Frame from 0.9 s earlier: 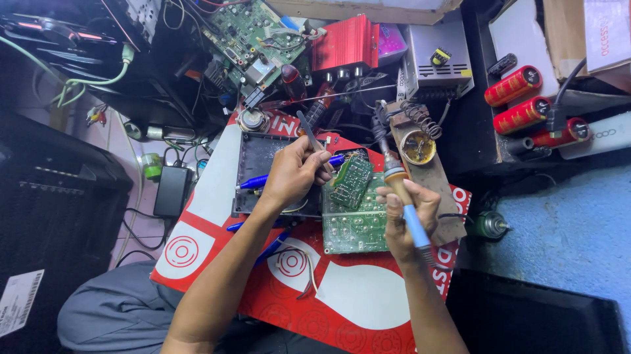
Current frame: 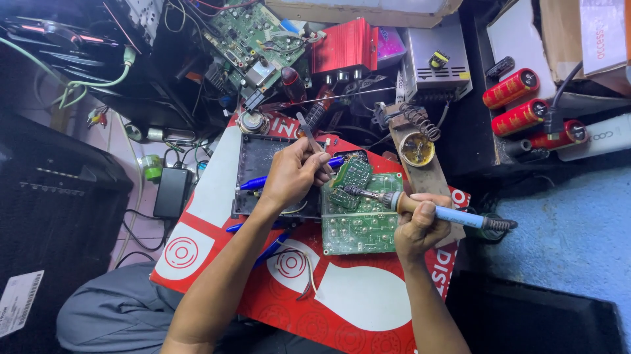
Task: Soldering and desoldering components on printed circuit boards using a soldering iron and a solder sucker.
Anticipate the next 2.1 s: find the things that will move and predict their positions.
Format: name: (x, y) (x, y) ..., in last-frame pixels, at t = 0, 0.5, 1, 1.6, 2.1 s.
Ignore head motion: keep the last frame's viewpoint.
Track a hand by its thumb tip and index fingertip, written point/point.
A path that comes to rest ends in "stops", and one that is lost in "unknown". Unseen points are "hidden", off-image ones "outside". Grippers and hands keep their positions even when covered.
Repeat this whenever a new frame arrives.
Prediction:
right hand: (430, 201)/(414, 200) (427, 199)/(411, 198) (418, 193)/(411, 199) stops

